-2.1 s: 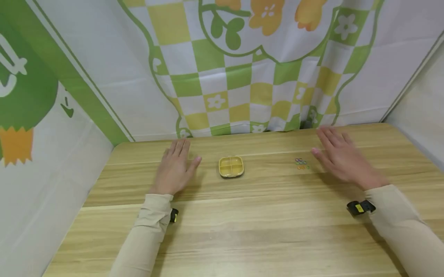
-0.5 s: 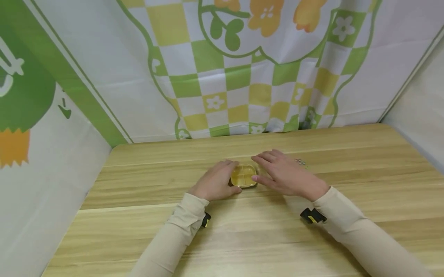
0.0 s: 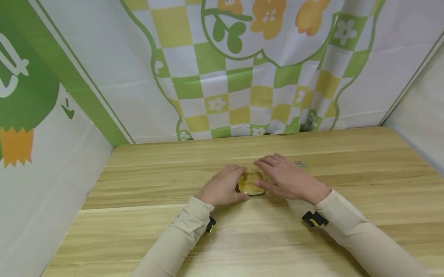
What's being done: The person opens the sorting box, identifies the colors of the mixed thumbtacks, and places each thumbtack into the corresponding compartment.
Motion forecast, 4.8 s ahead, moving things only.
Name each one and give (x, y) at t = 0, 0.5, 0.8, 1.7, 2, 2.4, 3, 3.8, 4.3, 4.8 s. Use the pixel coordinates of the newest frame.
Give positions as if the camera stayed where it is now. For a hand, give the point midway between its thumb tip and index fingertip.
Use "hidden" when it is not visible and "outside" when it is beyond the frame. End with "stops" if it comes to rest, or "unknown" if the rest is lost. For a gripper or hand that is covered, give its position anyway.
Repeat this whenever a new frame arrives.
left hand: (241, 180) (242, 183) (241, 186) (246, 183) (245, 183) (245, 184) (245, 188) stops
right hand: (248, 172) (250, 180) (247, 184) (249, 187) (250, 189) (253, 191) stops

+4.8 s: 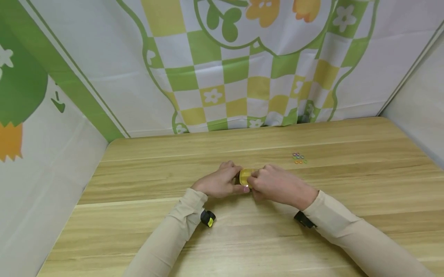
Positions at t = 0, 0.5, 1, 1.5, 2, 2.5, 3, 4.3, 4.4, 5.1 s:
right hand: (251, 186) (250, 185) (251, 186) (251, 186) (252, 184) (246, 182) (250, 182) (250, 173) (251, 172) (251, 166)

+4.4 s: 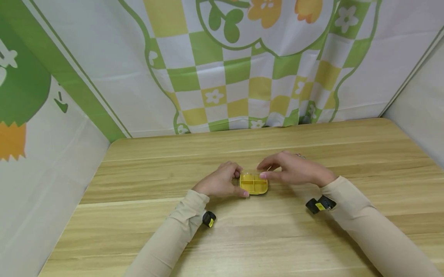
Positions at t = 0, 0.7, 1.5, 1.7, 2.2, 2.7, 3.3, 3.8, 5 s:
right hand: (252, 173) (252, 166) (253, 164) (253, 163) (253, 161) (254, 161) (254, 160) (255, 161) (262, 152)

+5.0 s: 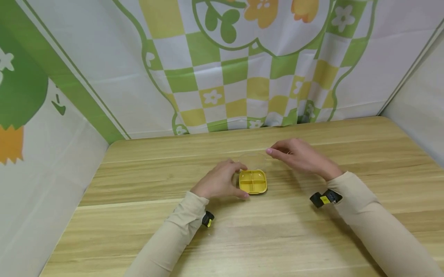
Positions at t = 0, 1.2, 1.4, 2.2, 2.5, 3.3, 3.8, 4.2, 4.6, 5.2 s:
yellow sorting box with clear hinged lid: (253, 182) (246, 176) stops
left hand: (242, 182) (235, 176) stops
right hand: (260, 152) (282, 153) (288, 154) (301, 158) (301, 161) (301, 161) (301, 161) (302, 160) (301, 158) (290, 157)

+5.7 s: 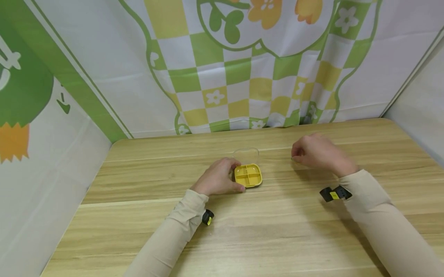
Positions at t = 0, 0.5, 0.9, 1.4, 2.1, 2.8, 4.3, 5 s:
right hand: (286, 158) (282, 161) (277, 165) (272, 168) (269, 170) (261, 171) (252, 176) (252, 177)

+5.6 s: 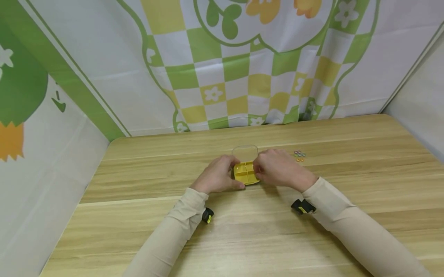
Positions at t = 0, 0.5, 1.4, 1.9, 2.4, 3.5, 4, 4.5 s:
right hand: (251, 174) (255, 169) (267, 160) (273, 157) (283, 154) (294, 157) stops

